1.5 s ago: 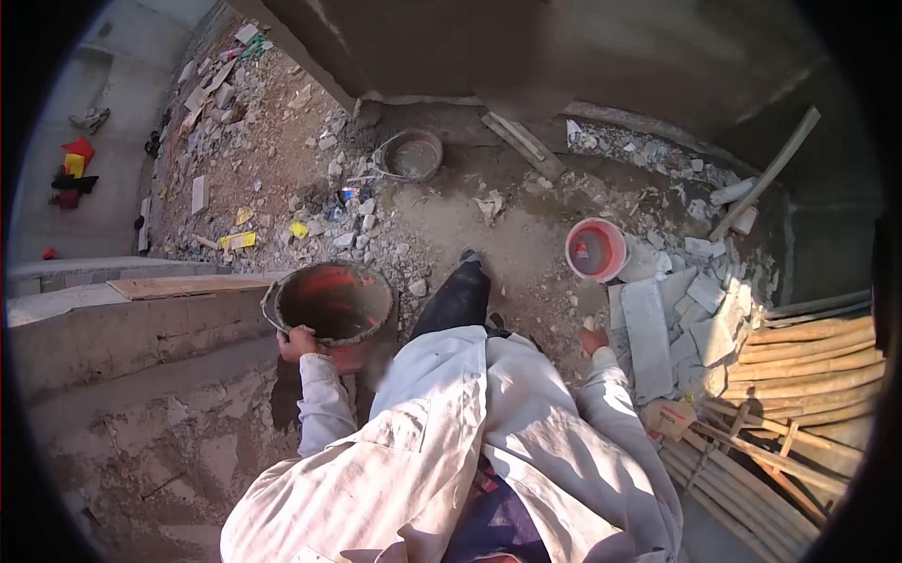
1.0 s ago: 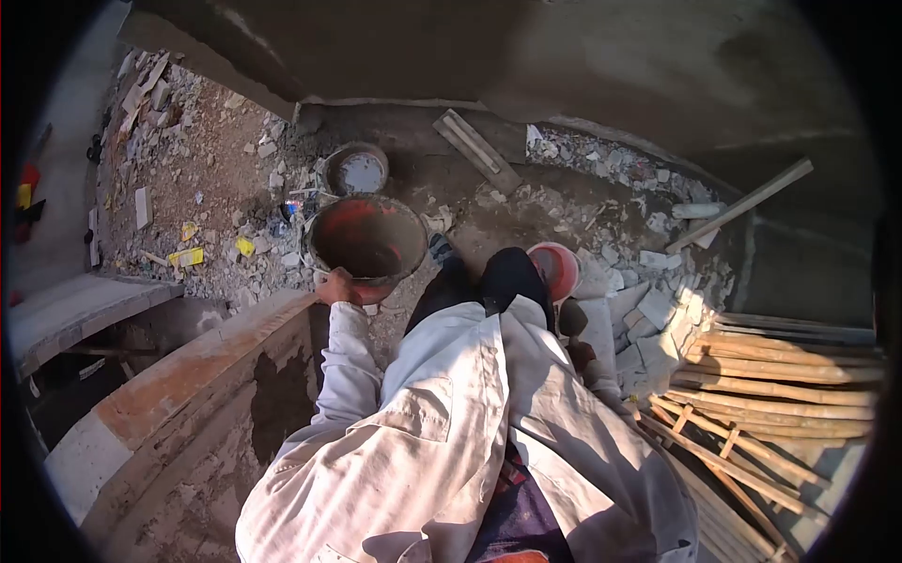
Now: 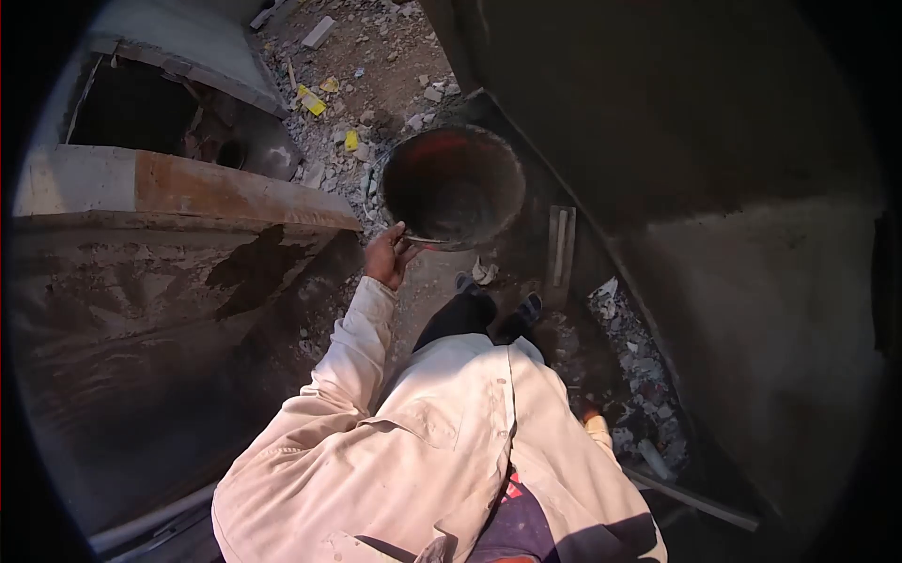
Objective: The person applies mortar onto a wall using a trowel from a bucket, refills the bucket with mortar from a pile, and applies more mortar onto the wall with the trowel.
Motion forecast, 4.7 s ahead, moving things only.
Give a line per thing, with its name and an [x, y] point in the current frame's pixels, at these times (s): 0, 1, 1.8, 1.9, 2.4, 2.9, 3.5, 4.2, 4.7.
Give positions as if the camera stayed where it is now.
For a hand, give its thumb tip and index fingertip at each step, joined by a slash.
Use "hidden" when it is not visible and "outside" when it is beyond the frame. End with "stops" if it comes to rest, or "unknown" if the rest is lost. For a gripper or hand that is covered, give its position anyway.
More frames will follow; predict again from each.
red mortar-stained bucket: [452, 187] hidden hidden hidden hidden hidden hidden [370, 129] hidden
mortar bucket with green-grip handle: [465, 183] [465, 183] [465, 183] [463, 185] [474, 186] [474, 187] [446, 199] stops
wooden-handled trowel: hidden [493, 175] [454, 176] [457, 177] [454, 185] [483, 163] [463, 199] [469, 206] [471, 205]
left hand: [398, 225]/[403, 224] [419, 289]/[417, 295] [441, 191]/[427, 192] [443, 191]/[430, 185] [459, 194]/[443, 187] [469, 197]/[453, 190] [442, 211]/[426, 206] [447, 216]/[429, 213] [441, 222]/[425, 219]
right hand: [574, 404]/[572, 395] [503, 180]/[505, 174] [464, 179]/[462, 174] [471, 179]/[471, 177] [463, 185]/[466, 184] [502, 171]/[500, 164] [478, 196]/[475, 193] [477, 198]/[471, 195] [482, 205]/[486, 200]

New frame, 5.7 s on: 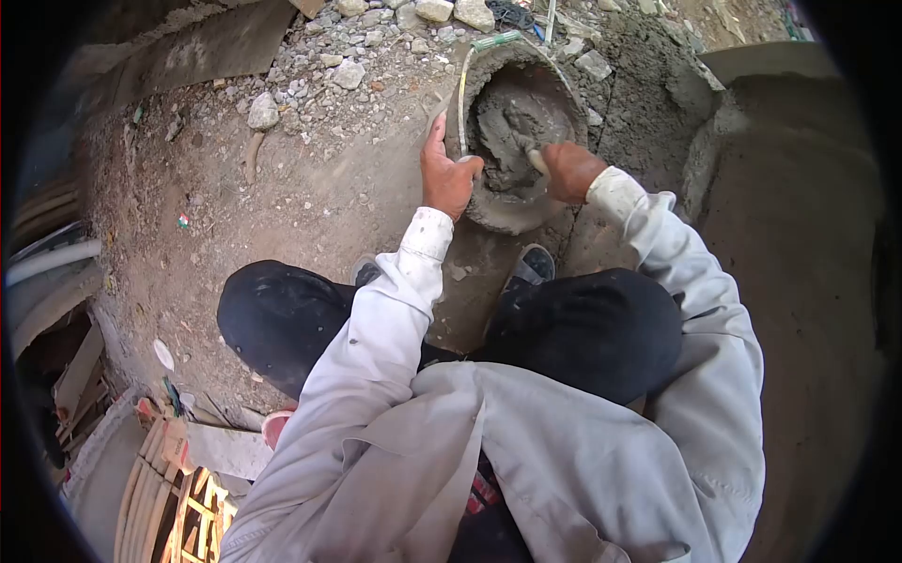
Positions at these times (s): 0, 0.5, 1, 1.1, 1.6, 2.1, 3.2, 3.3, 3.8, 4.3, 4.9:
mortar bucket with green-grip handle: [516, 138] [502, 139] [507, 143] [499, 141] [502, 143] [502, 140] [497, 139] [502, 139] [513, 141] stops
wooden-handled trowel: [526, 145] [513, 103] [552, 68] [484, 107] [496, 116] [502, 187] [550, 161] [615, 171] [623, 168] [642, 189] [647, 157]
left hand: [470, 158]/[442, 108] [474, 164]/[445, 110] [470, 166]/[443, 114] [464, 165]/[438, 112] [471, 171]/[443, 118] [458, 169]/[435, 117] [439, 164]/[410, 117] [442, 167]/[412, 118] [448, 168]/[419, 116] [463, 170]/[433, 114] [462, 168]/[428, 116]
right hand: [555, 182]/[553, 163] [538, 115]/[538, 111] [614, 85]/[607, 75] [535, 119]/[537, 114] [540, 136]/[539, 125] [535, 208]/[536, 200] [585, 223]/[580, 212] [617, 241]/[618, 231] [609, 166]/[610, 169] [611, 213]/[613, 213] [629, 173]/[635, 169]

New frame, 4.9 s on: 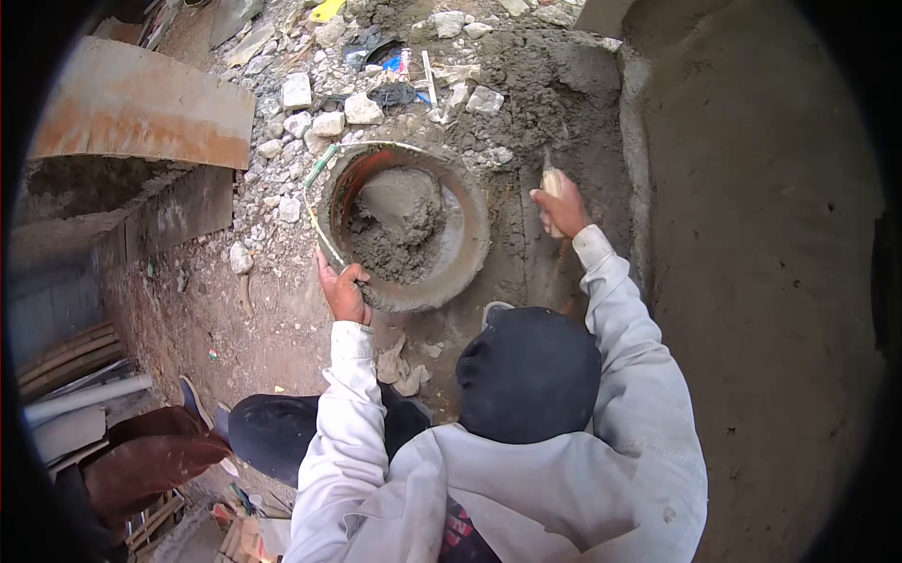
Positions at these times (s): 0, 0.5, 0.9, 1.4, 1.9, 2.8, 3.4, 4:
mortar bucket with green-grip handle: [400, 225] [402, 224] [401, 225] [402, 227] [399, 230] [392, 264] [383, 260] [373, 262]
wooden-handled trowel: [548, 169] [520, 161] [497, 151] [576, 162] [450, 214] [470, 261] [421, 251] [403, 306]
left hand: [362, 272]/[328, 238] [359, 269]/[327, 234] [358, 272]/[326, 239] [359, 272]/[324, 240] [369, 271]/[330, 238] [375, 299]/[340, 265] [367, 298]/[331, 269] [364, 307]/[339, 271]
right hand: [535, 196]/[543, 188] [499, 181]/[505, 181] [495, 197]/[506, 180] [555, 179]/[559, 181] [481, 263]/[481, 246] [500, 283]/[510, 278] [459, 260]/[448, 239] [419, 317]/[416, 319]

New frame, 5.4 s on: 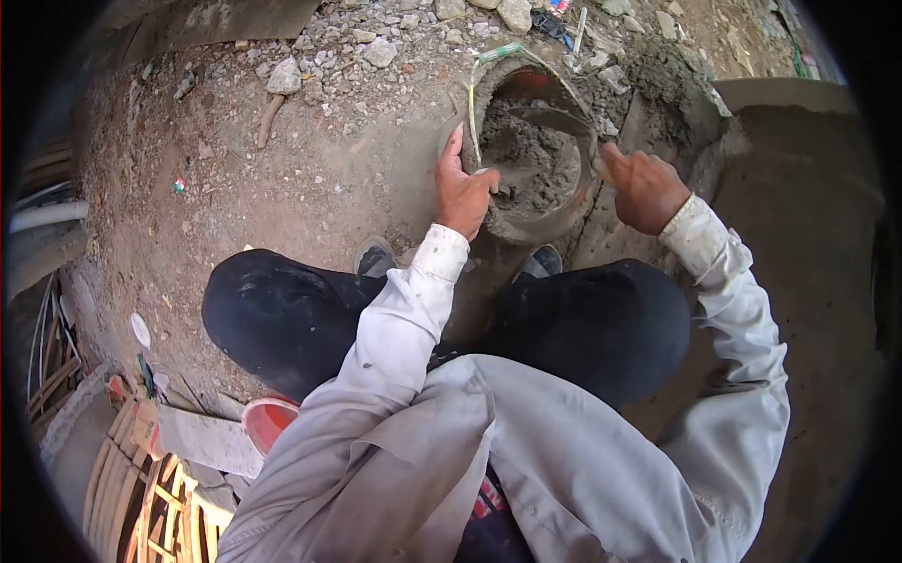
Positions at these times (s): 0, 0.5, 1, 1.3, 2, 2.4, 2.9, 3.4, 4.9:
mortar bucket with green-grip handle: [527, 148] [525, 152] [531, 151] [527, 152] [514, 143] [490, 140] [500, 113] [277, 231] [71, 372]
wooden-handled trowel: [586, 141] [547, 192] [586, 164] [562, 138] [541, 147] [517, 130] [761, 385] hidden hidden
left hand: [494, 175]/[471, 122] [493, 176]/[476, 126] [497, 175]/[479, 128] [499, 176]/[480, 124] [471, 163]/[440, 119] [439, 138]/[409, 97] [527, 112]/[499, 136] [187, 301]/[235, 315] unknown
right hand: [618, 185]/[617, 166] [553, 218]/[560, 218] [588, 181]/[602, 164] [608, 185]/[611, 153] [585, 154]/[586, 185] [550, 148]/[581, 159] [749, 443]/[756, 428] outside unknown

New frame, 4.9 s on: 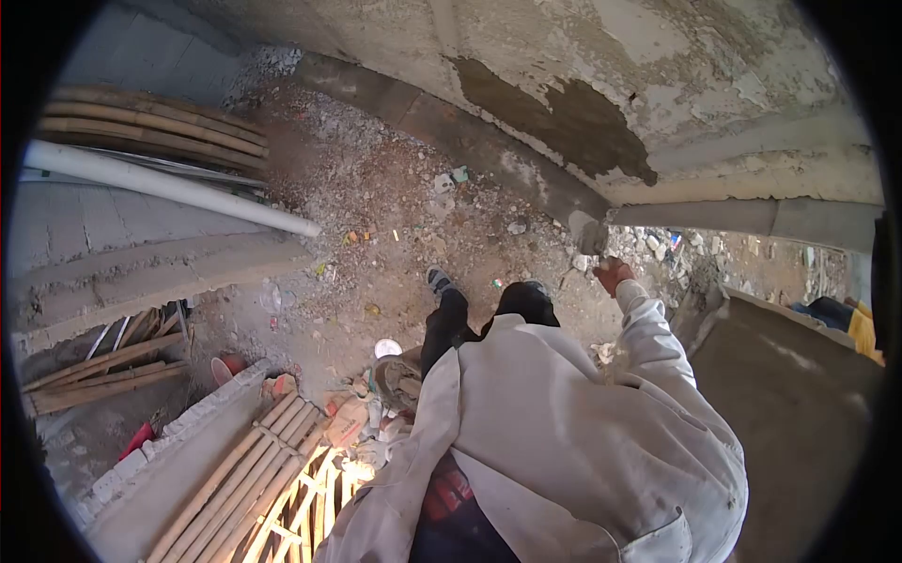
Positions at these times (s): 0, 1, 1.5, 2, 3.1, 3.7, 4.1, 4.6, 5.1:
mortar bucket with green-grip handle: [399, 383] [354, 140] [439, 167] [465, 234] stops
wooden-handled trowel: [592, 241] [469, 273] [354, 295] [446, 263] [445, 232] [460, 233] [447, 259] [455, 238] [439, 244]
left hand: [372, 419]/[380, 414] [329, 138]/[324, 142] [429, 170]/[420, 171] [454, 230]/[447, 227] outside [282, 105]/[290, 96] [267, 92]/[269, 90] [303, 119]/[304, 118] [354, 61]/[369, 52]
right hand: [592, 270]/[604, 266] [445, 287]/[448, 297] [328, 286]/[332, 295] [431, 253]/[428, 263] [440, 231]/[436, 239] [448, 229]/[440, 233] [435, 256]/[428, 267] [443, 235]/[436, 239] [421, 238]/[421, 237]

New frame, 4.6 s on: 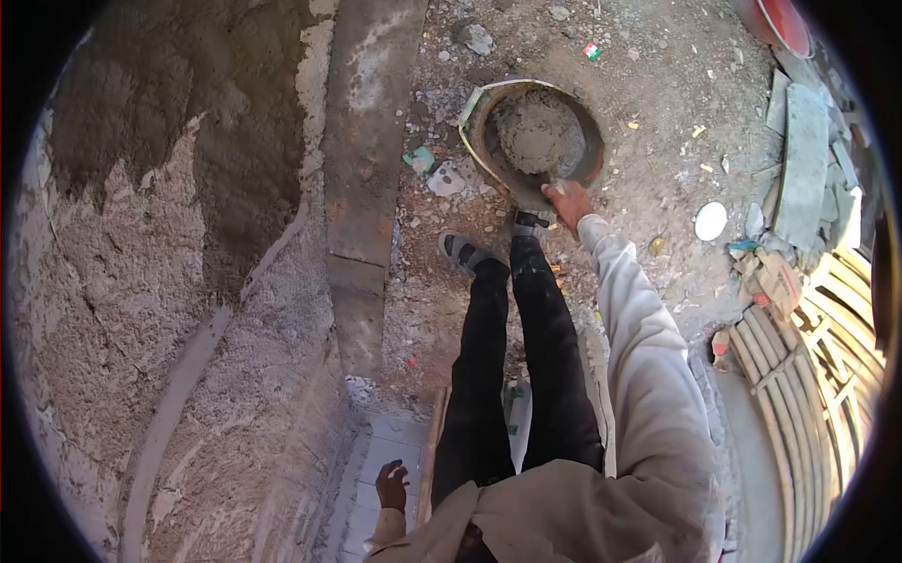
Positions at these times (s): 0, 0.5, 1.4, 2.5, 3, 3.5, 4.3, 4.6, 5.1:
wooden-handled trowel: [541, 158] [577, 224] [209, 234] hidden [540, 201] [481, 520] [518, 187] [574, 149] [541, 153]
left hand: [403, 469]/[402, 462] [298, 470]/[275, 466] [161, 550]/[150, 561] unknown
right hand: [543, 186]/[550, 193] [570, 266]/[567, 263] [200, 285]/[216, 263] unknown

